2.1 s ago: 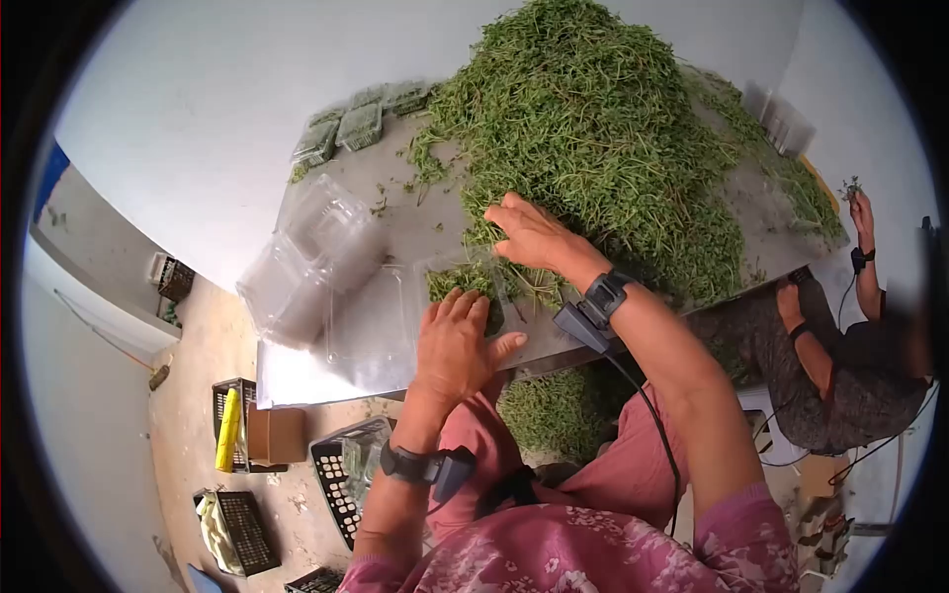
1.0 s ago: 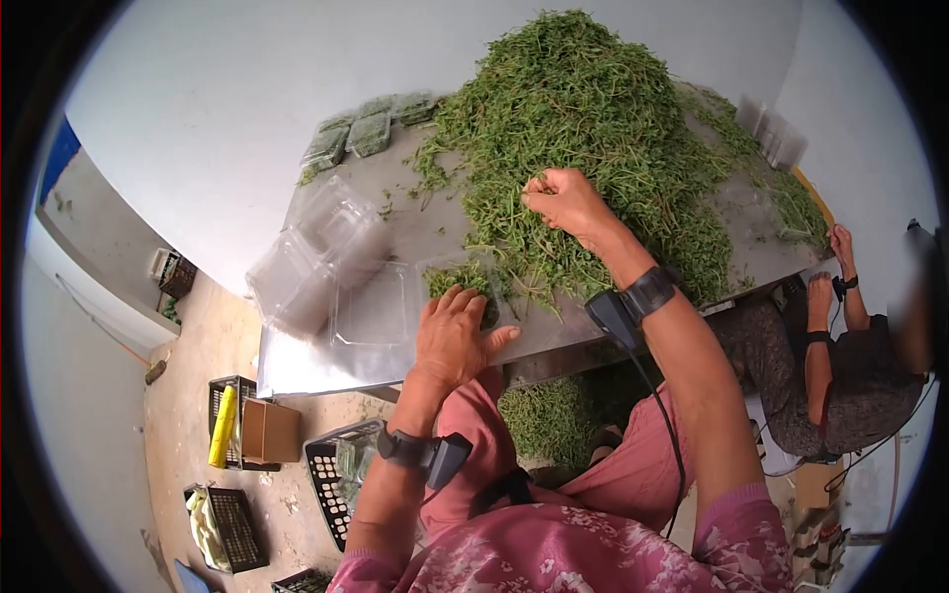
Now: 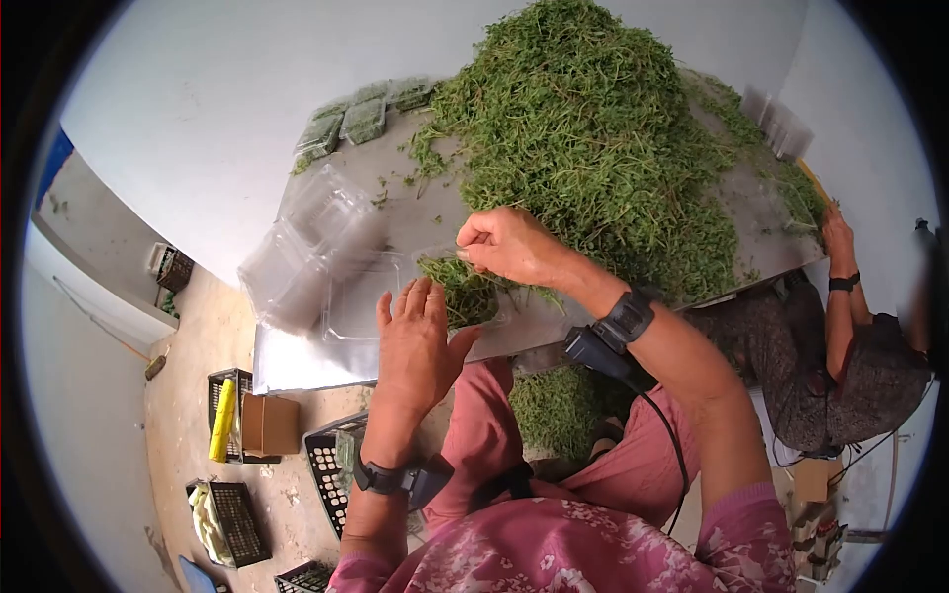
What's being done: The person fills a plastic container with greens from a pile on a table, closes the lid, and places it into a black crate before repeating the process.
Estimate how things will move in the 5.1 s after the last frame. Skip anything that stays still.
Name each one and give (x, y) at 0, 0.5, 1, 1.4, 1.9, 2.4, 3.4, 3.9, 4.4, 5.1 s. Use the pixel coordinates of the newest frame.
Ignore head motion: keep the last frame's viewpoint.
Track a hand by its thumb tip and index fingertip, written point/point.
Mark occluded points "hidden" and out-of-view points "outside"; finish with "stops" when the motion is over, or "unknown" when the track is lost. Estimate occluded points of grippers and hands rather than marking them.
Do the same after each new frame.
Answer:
handful of green sprigs: hidden hidden hidden hidden hidden hidden (545, 234) (561, 205) (555, 200) (457, 266)
left hand: (471, 331)/(435, 282) (523, 338)/(483, 279) (515, 338)/(487, 296) (505, 338)/(484, 301) (498, 336)/(486, 284) (494, 338)/(485, 293) unknown
right hand: (465, 251)/(469, 249) (492, 240)/(486, 237) (478, 265)/(481, 261) (524, 305)/(523, 293) (546, 227)/(549, 228) (538, 278)/(536, 269) (545, 251)/(557, 232) (568, 209)/(582, 211) (562, 203)/(576, 203) (465, 259)/(472, 256)

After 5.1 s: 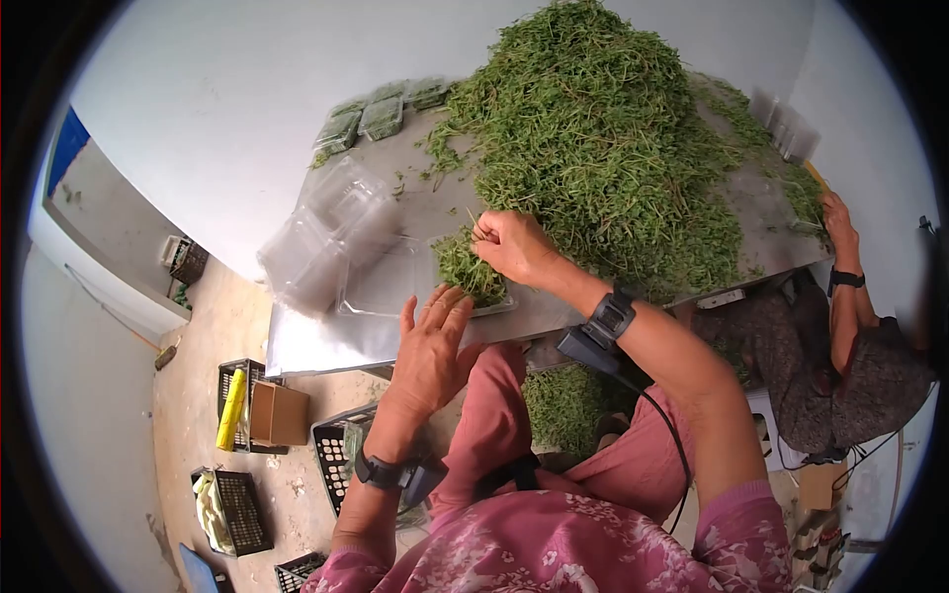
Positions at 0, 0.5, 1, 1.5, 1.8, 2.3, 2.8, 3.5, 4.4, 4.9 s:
left hand: (476, 346)/(469, 301) (449, 325)/(447, 293) (432, 310)/(440, 304) (401, 273)/(405, 258) (460, 303)/(457, 296) (468, 313)/(455, 288) (477, 327)/(463, 297) (472, 275)/(468, 261) (479, 288)/(479, 263) (477, 287)/(477, 261)
right hand: (478, 245)/(484, 243) (482, 253)/(492, 248) (494, 264)/(480, 266) (505, 254)/(483, 254) (507, 244)/(482, 238) (491, 281)/(469, 283) (484, 274)/(467, 280) (525, 226)/(515, 216) (541, 211)/(540, 213) (572, 206)/(581, 195)

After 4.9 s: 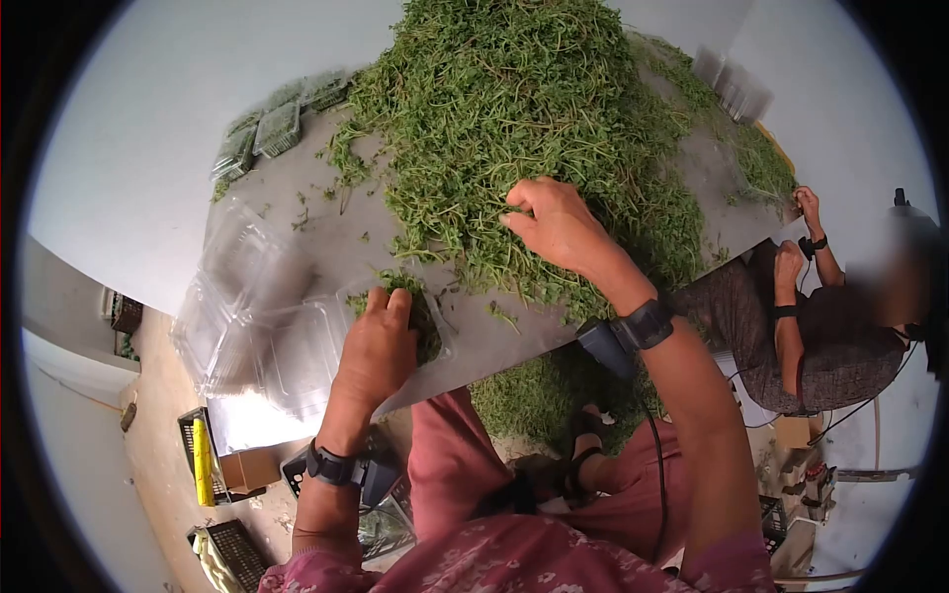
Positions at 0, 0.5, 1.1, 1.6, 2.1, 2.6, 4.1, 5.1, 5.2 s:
handful of green sprigs: hidden (488, 225) (487, 224) (395, 274) (391, 301) (397, 293) hidden hidden hidden
left hand: (408, 336)/(402, 306) (408, 335)/(402, 310) (410, 334)/(401, 307) (347, 339)/(345, 321) (348, 365)/(343, 346) (416, 347)/(418, 316) (422, 397)/(404, 363) (400, 413)/(389, 385) (403, 409)/(394, 380)
right hand: (507, 220)/(517, 203) (501, 248)/(503, 233) (495, 225)/(498, 219) (393, 256)/(392, 253) (412, 286)/(414, 275) (439, 279)/(433, 279) (441, 323)/(424, 324) (443, 312)/(414, 321) (447, 328)/(422, 340)

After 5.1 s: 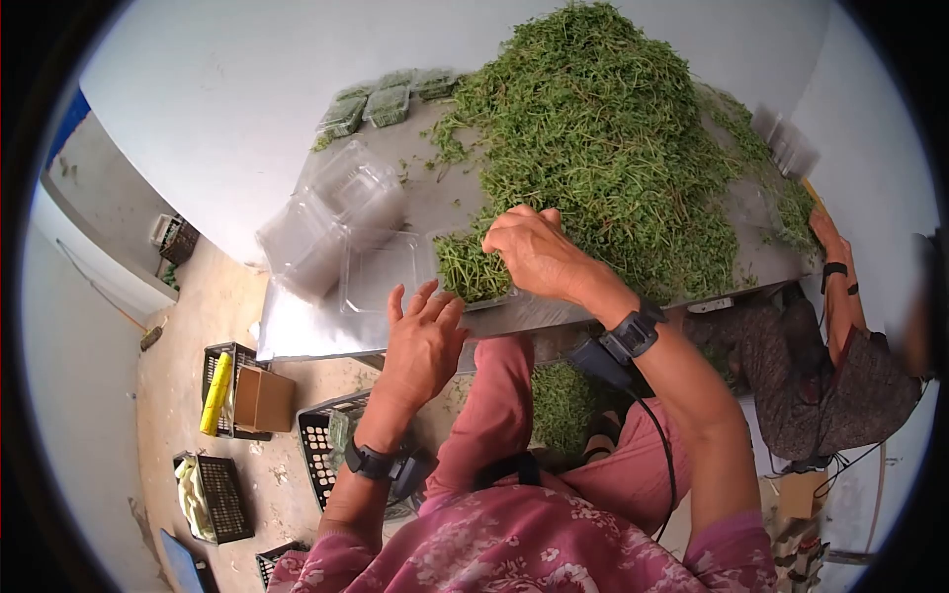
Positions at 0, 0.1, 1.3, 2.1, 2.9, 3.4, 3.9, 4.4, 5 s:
handful of green sprigs: hidden hidden (550, 216) (562, 196) (499, 200) (461, 258) (456, 259) hidden hidden
left hand: (460, 333)/(460, 304) (463, 331)/(464, 302) (461, 315)/(458, 318) (457, 316)/(464, 314) (459, 350)/(461, 326) (421, 322)/(424, 276) (441, 303)/(451, 281) (414, 272)/(425, 252) (393, 270)/(408, 257)
right hand: (519, 255)/(493, 258) (520, 267)/(497, 274) (550, 220)/(554, 202) (563, 195)/(562, 187) (506, 201)/(510, 191) (468, 269)/(474, 264) (471, 272)/(472, 255) (481, 279)/(469, 280) (488, 304)/(457, 296)

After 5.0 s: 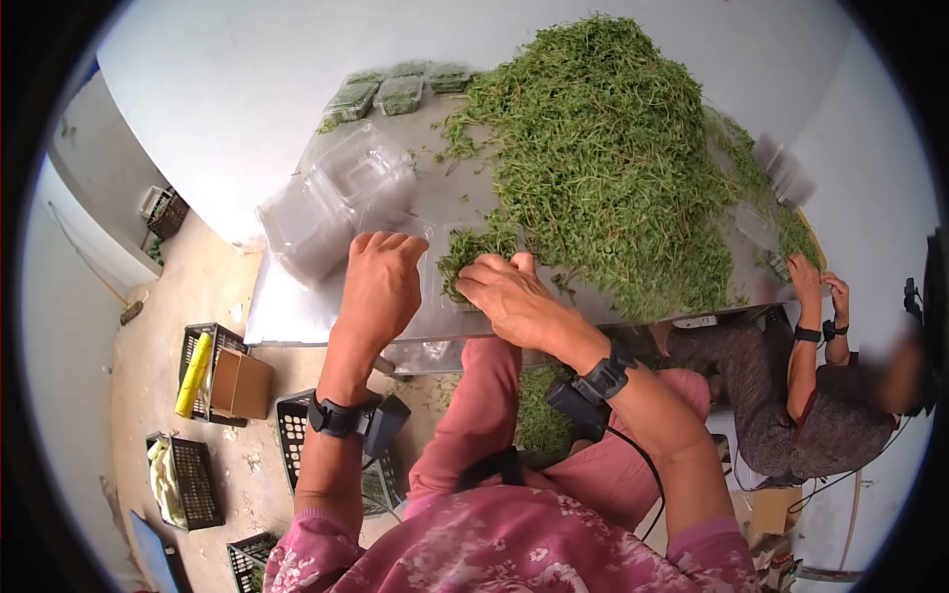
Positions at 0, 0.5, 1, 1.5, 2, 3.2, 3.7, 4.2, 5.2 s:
handful of green sprigs: hidden hidden hidden hidden (562, 191) (573, 226) (508, 228) (505, 247) hidden
left hand: (406, 259)/(422, 248) (460, 270)/(468, 257) (487, 272)/(494, 257) (484, 276)/(495, 270) (484, 279)/(493, 269) (487, 276)/(499, 266) (444, 243)/(452, 225) (497, 285)/(495, 255) (517, 292)/(503, 259)
right hand: (496, 302)/(465, 291) (479, 299)/(468, 301) (552, 228)/(539, 221) (524, 232)/(508, 198) (573, 195)/(568, 181) (581, 232)/(585, 233) (515, 238)/(520, 244) (535, 234)/(529, 239) (559, 260)/(551, 245)

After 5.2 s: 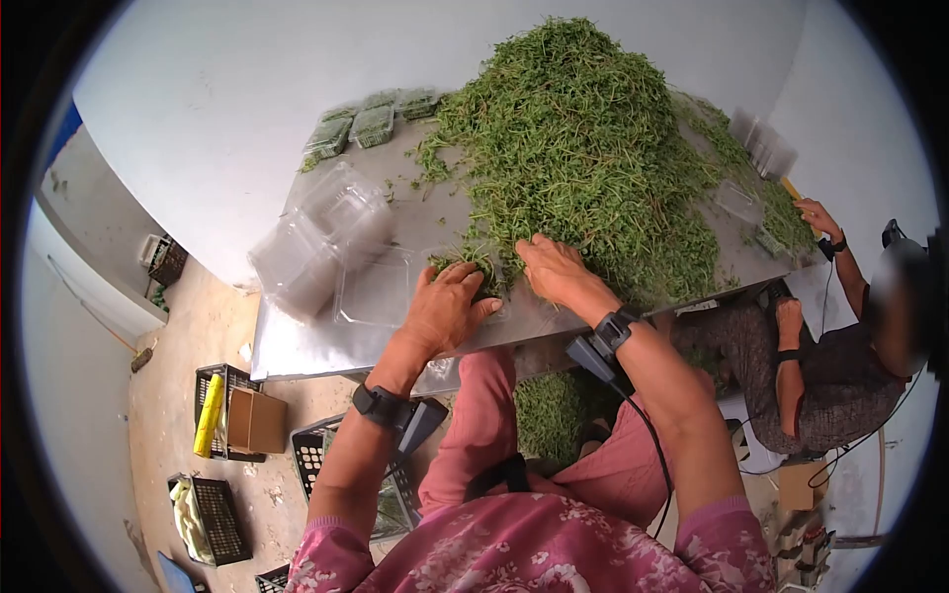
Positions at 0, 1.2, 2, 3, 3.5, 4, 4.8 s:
handful of green sprigs: (522, 246) (461, 266) (454, 264) hidden hidden hidden hidden
left hand: (495, 306)/(479, 276) (433, 288)/(430, 273) (428, 255)/(424, 251) (491, 322)/(474, 284) (495, 325)/(475, 288) (494, 326)/(477, 288) (440, 302)/(447, 279)
right hand: (536, 269)/(527, 256) (478, 267)/(481, 260) (483, 266)/(477, 263) (514, 238)/(494, 235) (506, 268)/(483, 262) (508, 271)/(500, 270) (472, 293)/(469, 286)

